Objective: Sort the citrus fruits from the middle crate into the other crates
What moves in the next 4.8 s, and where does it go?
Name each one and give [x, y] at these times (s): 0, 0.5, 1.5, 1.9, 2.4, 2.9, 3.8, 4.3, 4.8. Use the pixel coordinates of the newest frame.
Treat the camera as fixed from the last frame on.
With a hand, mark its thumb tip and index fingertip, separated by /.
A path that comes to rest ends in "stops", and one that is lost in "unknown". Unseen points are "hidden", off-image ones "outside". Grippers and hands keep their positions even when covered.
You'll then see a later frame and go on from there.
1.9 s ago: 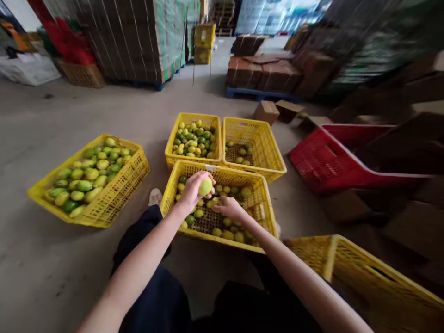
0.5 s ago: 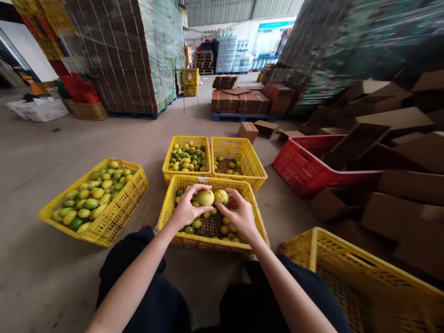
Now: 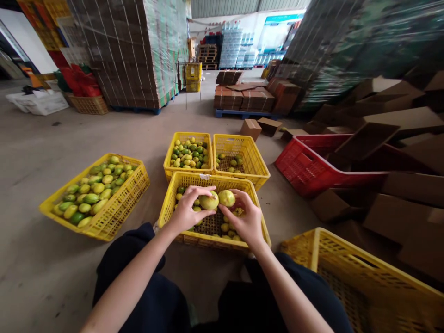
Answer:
yellow-green lemon: [210, 200] [210, 197] [208, 194] [209, 199] [195, 198] [201, 206] [210, 208] [228, 196] [226, 194]
small yellow lemon: [226, 198] [229, 198] [224, 198] [225, 200] [222, 200] [212, 201] [219, 208] [207, 193] [208, 192]
left hand: [216, 212]/[213, 198] [214, 201]/[206, 190] [213, 207]/[204, 185] [214, 212]/[209, 191] [194, 185]/[199, 187] [203, 192]/[212, 189] [207, 196]/[218, 193] [215, 199]/[209, 184] [214, 203]/[210, 184]
right hand: [221, 205]/[229, 192] [225, 200]/[226, 198] [219, 206]/[225, 193] [218, 208]/[226, 195] [224, 195]/[223, 199] [211, 205]/[211, 197] [205, 214]/[211, 201] [222, 202]/[231, 188] [221, 200]/[228, 187]

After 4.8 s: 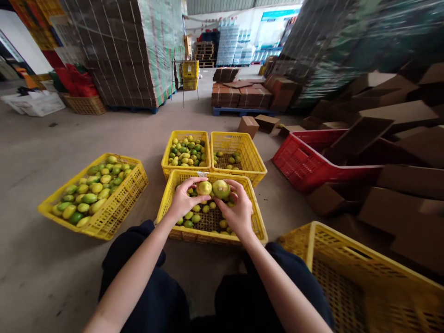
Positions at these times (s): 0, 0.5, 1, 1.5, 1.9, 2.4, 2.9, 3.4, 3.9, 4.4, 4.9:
left hand: [209, 198]/[205, 180] [198, 181]/[202, 187] [205, 193]/[201, 180] [197, 184]/[198, 178] [199, 183]/[197, 180] [196, 181]/[197, 181] [203, 186]/[203, 185] [194, 182]/[197, 183] [199, 183]/[200, 184] [196, 182]/[198, 183] [194, 185]/[200, 183]
right hand: [217, 196]/[224, 183] [223, 188]/[216, 196] [218, 196]/[229, 180] [224, 193]/[223, 183] [220, 192]/[219, 186] [220, 191]/[221, 185] [216, 194]/[215, 189] [220, 191]/[218, 188] [218, 191]/[216, 187] [220, 188]/[215, 189] [222, 189]/[216, 188]

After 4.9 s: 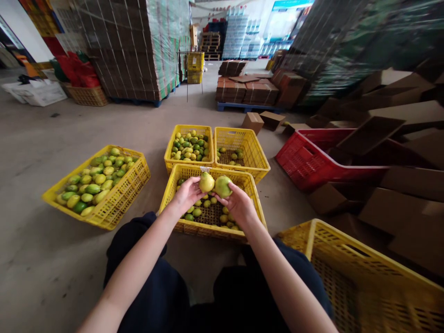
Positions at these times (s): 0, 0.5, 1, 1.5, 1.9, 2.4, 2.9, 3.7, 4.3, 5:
yellow-green lemon: [223, 187] [229, 187] [229, 184] [231, 195] [226, 189] [229, 180] [228, 189] [230, 190] [254, 195] [229, 221]
left hand: [199, 178]/[206, 176] [204, 174]/[207, 178] [213, 187]/[209, 174] [202, 178]/[207, 176] [195, 174]/[202, 167] [198, 170]/[203, 168] [192, 172]/[198, 172] [200, 178]/[206, 176] [209, 172]/[209, 175] [193, 207]/[190, 207]
right hand: [228, 183]/[222, 182] [232, 178]/[223, 181] [221, 191]/[236, 180] [234, 183]/[228, 183] [234, 175]/[228, 175] [235, 175]/[230, 173] [238, 176]/[232, 175] [236, 178]/[232, 177] [257, 184]/[254, 181] [224, 213]/[223, 214]

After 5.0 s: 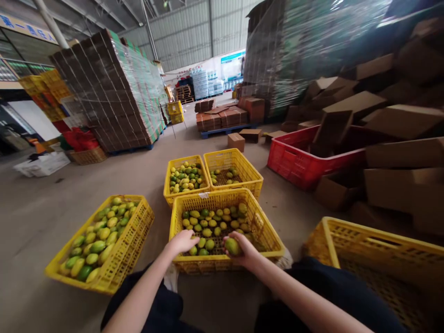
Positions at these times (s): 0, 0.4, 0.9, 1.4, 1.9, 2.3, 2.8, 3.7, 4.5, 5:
yellow-green lemon: [233, 246] [230, 194] hidden hidden hidden hidden hidden hidden hidden hidden
large bumpy yellow-green lemon: hidden hidden hidden [241, 209] [242, 207] [208, 197] [178, 201] [168, 204] [203, 201] [204, 202]
small yellow-green lemon: hidden hidden hidden hidden hidden hidden hidden [196, 227] [222, 202] [220, 201]
left hand: [195, 240]/[193, 241] [177, 221]/[172, 225] [191, 240]/[187, 242] [237, 218]/[236, 220] [243, 202]/[246, 206] [203, 186]/[211, 191] [174, 193]/[179, 195] [164, 200]/[166, 201] [213, 209]/[201, 197] [212, 211]/[204, 195]
right hand: [226, 238]/[225, 239] [221, 190]/[223, 191] [245, 196]/[242, 193] [278, 199]/[276, 196] [288, 201]/[287, 198] [263, 202]/[264, 199] [209, 229]/[208, 229] [195, 231]/[197, 228] [219, 209]/[221, 194] [216, 208]/[216, 194]

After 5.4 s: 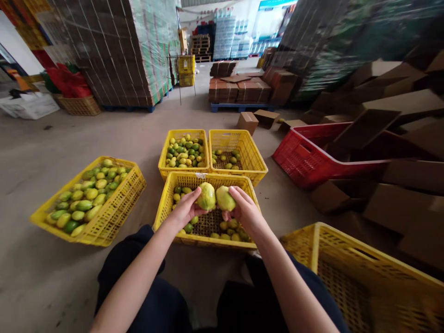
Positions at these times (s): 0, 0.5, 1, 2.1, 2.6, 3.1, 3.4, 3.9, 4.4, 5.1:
large bumpy yellow-green lemon: [206, 196] [196, 194] [190, 203] [195, 209] [214, 196] [219, 194] [219, 194] [220, 194] [218, 198] [215, 214]
small yellow-green lemon: [225, 198] [225, 199] [222, 203] [201, 192] [188, 185] [200, 196] [201, 194] [202, 194] [200, 196] [191, 207]
left hand: [202, 187]/[208, 192] [188, 179]/[202, 185] [189, 188]/[198, 193] [192, 190]/[202, 186] [187, 181]/[190, 180] [212, 210]/[199, 189] [208, 202]/[200, 187] [206, 206]/[204, 186] [196, 187]/[200, 192] [194, 189]/[199, 203]
right hand: [228, 187]/[227, 194] [227, 187]/[224, 190] [222, 182]/[215, 195] [199, 200]/[200, 184] [201, 203]/[210, 184] [211, 200]/[215, 185] [210, 201]/[215, 185] [213, 206]/[216, 183] [219, 187]/[213, 193] [217, 198]/[205, 203]

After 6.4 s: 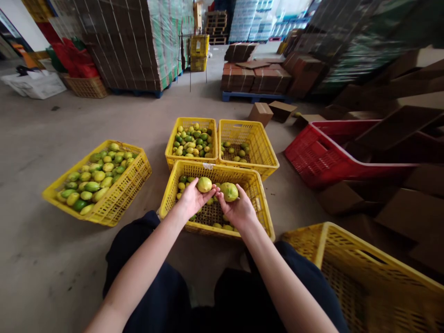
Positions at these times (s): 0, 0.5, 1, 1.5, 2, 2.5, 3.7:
large bumpy yellow-green lemon: [229, 192] [231, 184] [228, 185] [227, 193] [232, 194] [230, 208] [229, 210]
small yellow-green lemon: [204, 185] [207, 178] [208, 180] [206, 189] [197, 184] [200, 199] [199, 201]
left hand: [199, 179]/[211, 180] [216, 185]/[206, 172] [216, 186]/[208, 172] [202, 176]/[210, 190] [198, 172]/[206, 177] [203, 174]/[205, 196] [205, 178]/[202, 198]
right hand: [233, 185]/[223, 182] [222, 187]/[235, 176] [218, 190]/[232, 180] [228, 179]/[217, 192] [234, 180]/[223, 183] [229, 191]/[220, 197] [228, 192]/[218, 198]

